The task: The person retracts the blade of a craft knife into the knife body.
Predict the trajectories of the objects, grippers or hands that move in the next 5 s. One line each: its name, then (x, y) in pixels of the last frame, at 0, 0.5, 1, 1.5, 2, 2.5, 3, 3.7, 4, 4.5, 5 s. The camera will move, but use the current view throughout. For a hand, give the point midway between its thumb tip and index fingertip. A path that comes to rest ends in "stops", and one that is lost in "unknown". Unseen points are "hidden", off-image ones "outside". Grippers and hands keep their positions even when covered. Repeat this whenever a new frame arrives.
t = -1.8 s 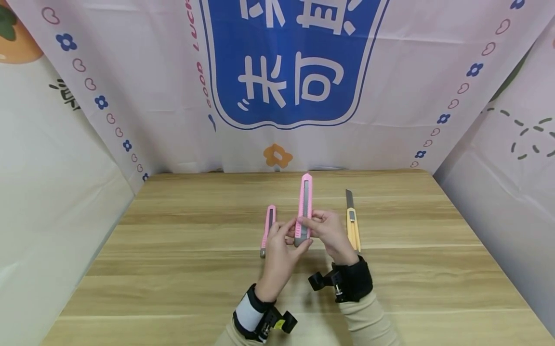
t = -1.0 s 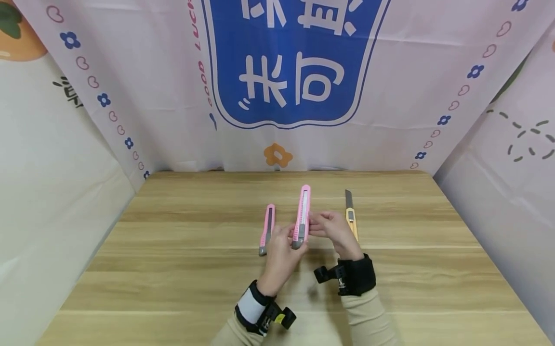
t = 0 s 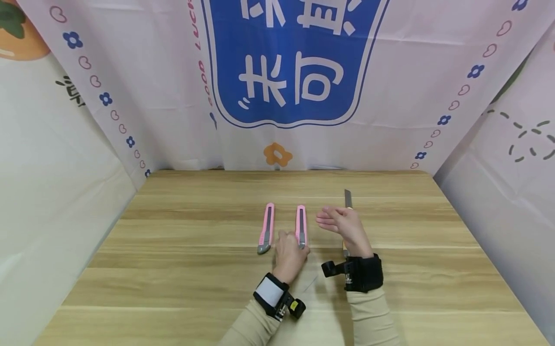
yellow craft knife: (349, 226) (349, 226) (349, 226) (349, 226) (349, 226) (346, 225) (347, 226) (335, 212) (310, 204) (300, 204) (312, 217)
left hand: (296, 247) (296, 247) (294, 242) (293, 234) (289, 226) (283, 222) (278, 220) (284, 223) (299, 228) (296, 232) (305, 249)
right hand: (316, 207) (317, 207) (321, 206) (334, 205) (341, 234) (337, 238) (338, 240) (326, 222) (303, 216) (294, 216) (303, 200)

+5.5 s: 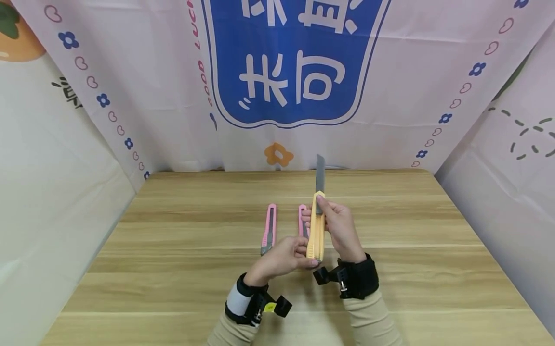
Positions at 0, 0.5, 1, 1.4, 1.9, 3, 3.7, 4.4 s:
right hand: (306, 201) (300, 207) (299, 205) (297, 205) (298, 204) (297, 204) stops

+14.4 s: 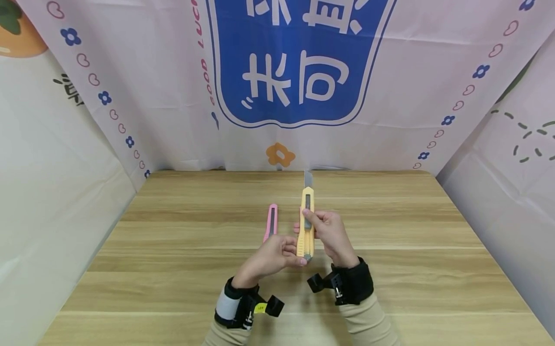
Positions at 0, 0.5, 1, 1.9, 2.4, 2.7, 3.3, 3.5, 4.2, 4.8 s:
right hand: (293, 213) (298, 207) (295, 211) (295, 215) (301, 207) (306, 205) (292, 212) stops

